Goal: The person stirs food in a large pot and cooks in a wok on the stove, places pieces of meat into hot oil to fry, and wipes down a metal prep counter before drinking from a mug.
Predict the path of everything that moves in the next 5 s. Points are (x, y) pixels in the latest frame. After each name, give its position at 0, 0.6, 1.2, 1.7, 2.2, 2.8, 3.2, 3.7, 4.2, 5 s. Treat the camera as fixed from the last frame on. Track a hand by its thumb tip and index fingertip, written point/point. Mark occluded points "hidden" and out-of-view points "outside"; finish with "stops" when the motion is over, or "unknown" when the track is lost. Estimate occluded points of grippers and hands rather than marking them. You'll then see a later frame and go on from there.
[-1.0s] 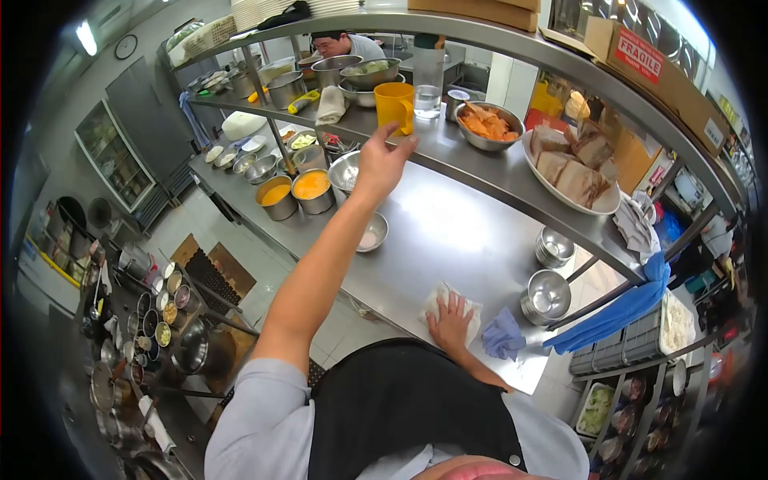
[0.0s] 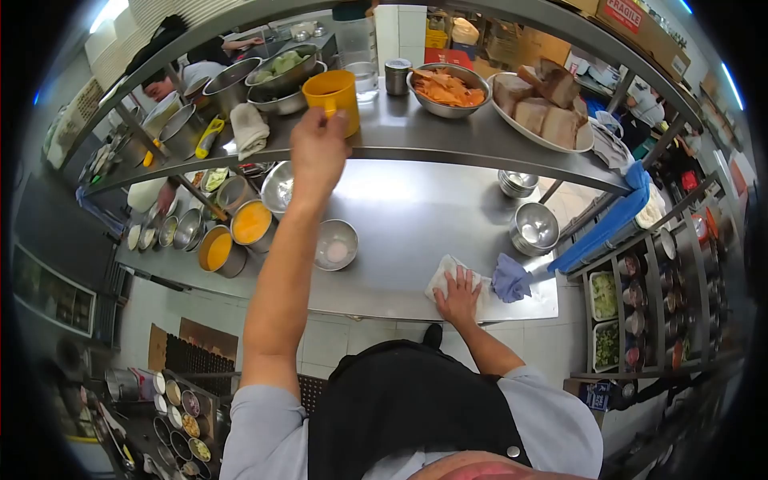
yellow plastic mug: (332, 103) (341, 153) (446, 284) (464, 318) (449, 324) (430, 293) (351, 141) (335, 100) stops
left hand: (344, 110)/(344, 118) (306, 159)/(307, 183) (372, 344)/(346, 310) (381, 404)/(362, 341) (338, 395)/(335, 372) (347, 355)/(319, 312) (301, 149)/(313, 163) (316, 95)/(320, 109) (358, 270)/(344, 261) outside
right hand: (438, 289)/(450, 271) (437, 278)/(449, 260) (438, 272)/(450, 254) unknown

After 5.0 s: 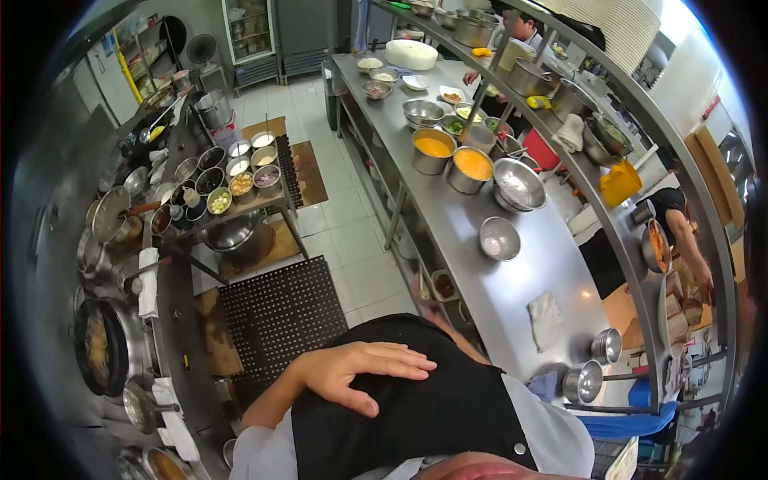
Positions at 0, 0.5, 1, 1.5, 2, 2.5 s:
left hand: (379, 414)/(425, 370) (279, 362)/(273, 358) (217, 233)/(218, 229) (192, 233)/(188, 229) (127, 253)/(133, 246) (202, 352)/(201, 348)
right hand: (429, 313)/(432, 299) (356, 313)/(359, 317) (244, 298)/(248, 296) (238, 245)/(243, 244) (160, 163)/(163, 165) (379, 331)/(385, 333)

